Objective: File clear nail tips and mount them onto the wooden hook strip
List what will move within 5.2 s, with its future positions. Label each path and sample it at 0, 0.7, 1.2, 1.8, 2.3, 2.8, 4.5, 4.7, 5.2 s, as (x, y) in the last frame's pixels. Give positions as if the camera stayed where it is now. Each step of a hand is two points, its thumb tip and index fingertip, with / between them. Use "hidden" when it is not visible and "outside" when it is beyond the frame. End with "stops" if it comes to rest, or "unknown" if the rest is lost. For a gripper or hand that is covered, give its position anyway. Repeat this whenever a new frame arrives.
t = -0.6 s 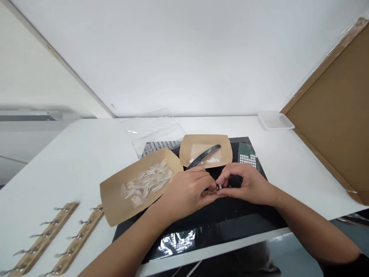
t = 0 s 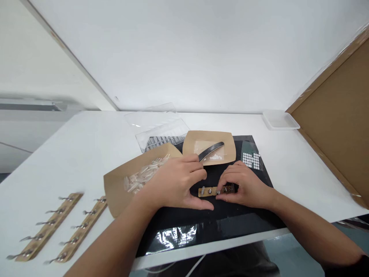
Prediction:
left hand: (215, 208)/(202, 184) (217, 210)/(200, 188) (184, 150)/(193, 148) (201, 162)/(199, 158) (185, 145)/(185, 149) (94, 183)/(100, 176) unknown
right hand: (216, 198)/(220, 193) (216, 194)/(220, 190) (236, 159)/(229, 161) (235, 157)/(227, 156) (245, 144)/(236, 142) (244, 145)/(240, 140) (265, 135)/(273, 125) (263, 137)/(265, 129) (248, 153)/(250, 149)

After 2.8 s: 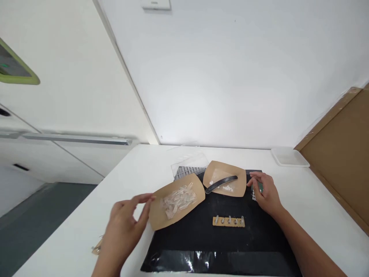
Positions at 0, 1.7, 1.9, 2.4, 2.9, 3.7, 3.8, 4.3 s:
strip of clear nail tips: hidden hidden (187, 172) (188, 171) (189, 171) (237, 191) (236, 192) (241, 188)
right hand: (254, 181)/(251, 175) (274, 171)/(280, 163) (272, 173)/(274, 165) (260, 187)/(261, 182) (263, 184)/(264, 176) (252, 185)/(247, 180) (251, 184)/(246, 183) (253, 181)/(248, 180)

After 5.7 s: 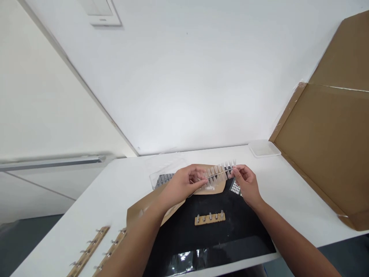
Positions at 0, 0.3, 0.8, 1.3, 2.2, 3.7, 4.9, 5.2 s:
black curved nail file: (202, 183) (202, 183) (202, 183) (202, 183) (202, 183) (203, 184) (214, 179) (218, 180)
strip of clear nail tips: (218, 173) (208, 169) hidden hidden hidden hidden hidden hidden
clear nail tip: hidden (227, 169) hidden hidden hidden (225, 175) (222, 177) (221, 179)
left hand: (210, 180)/(207, 175) (200, 174)/(197, 175) (154, 178)/(147, 176) (156, 221)/(155, 215) (144, 203)/(144, 209) (196, 183)/(191, 185) (209, 189)/(213, 178) (210, 189)/(215, 198)
right hand: (234, 169)/(233, 170) (230, 172)/(231, 166) (229, 175)/(234, 163) (230, 176)/(236, 162) (229, 176)/(230, 165) (226, 175)/(223, 174) (224, 180)/(221, 180) (223, 181)/(220, 181)

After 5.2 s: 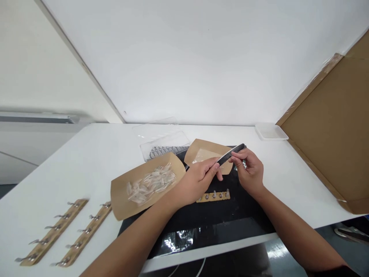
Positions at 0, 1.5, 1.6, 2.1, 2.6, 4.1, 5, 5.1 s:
black curved nail file: (227, 156) (212, 154) (212, 153) (211, 150) (210, 149) (215, 153) (209, 159) (209, 159)
clear nail tip: (232, 154) (217, 152) (217, 152) (217, 153) (220, 156) (219, 153) (223, 152) (223, 152)
left hand: (220, 163)/(223, 175) (211, 157)/(208, 171) (212, 157)/(208, 172) (211, 157)/(214, 151) (210, 156)/(210, 141) (214, 159)/(216, 169) (207, 173)/(203, 176) (207, 172)/(201, 178)
right hand: (234, 156)/(231, 157) (218, 152)/(219, 156) (218, 152)/(219, 156) (219, 155)/(221, 158) (221, 154)/(224, 155) (220, 151)/(222, 157) (224, 152)/(222, 152) (224, 152)/(223, 149)

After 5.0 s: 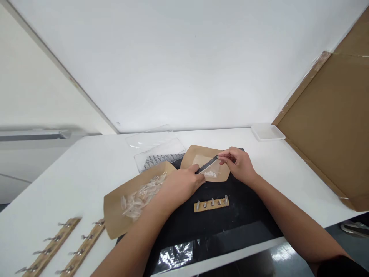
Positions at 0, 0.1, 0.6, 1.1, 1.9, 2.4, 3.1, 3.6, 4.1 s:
black curved nail file: (206, 165) (206, 166) (207, 163) (209, 161) stops
clear nail tip: (219, 157) (220, 157) (223, 154) (215, 159) (211, 160) (213, 158) (210, 163) stops
left hand: (204, 181)/(200, 184) (204, 180)/(198, 185) (205, 168)/(207, 154) (208, 168)/(212, 175) (208, 168)/(206, 182) (208, 167)/(211, 178) stops
right hand: (220, 157)/(218, 157) (220, 157)/(219, 154) (224, 155)/(225, 159) (219, 158)/(218, 163) (214, 160)/(216, 168) (216, 157)/(219, 166) stops

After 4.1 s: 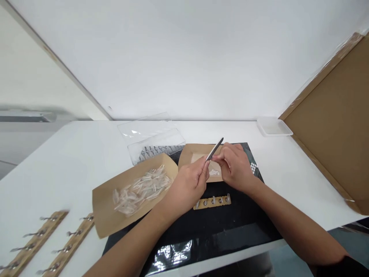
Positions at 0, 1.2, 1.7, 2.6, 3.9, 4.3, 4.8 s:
clear nail tip: (213, 158) (223, 152) (216, 154) (216, 160) (216, 159) (213, 153) (217, 147)
left hand: (209, 162)/(211, 173) (212, 166)/(213, 162) (208, 164)/(207, 175) (209, 164)/(207, 176) (210, 165)/(210, 177) (208, 163)/(209, 172) (210, 165)/(211, 174)

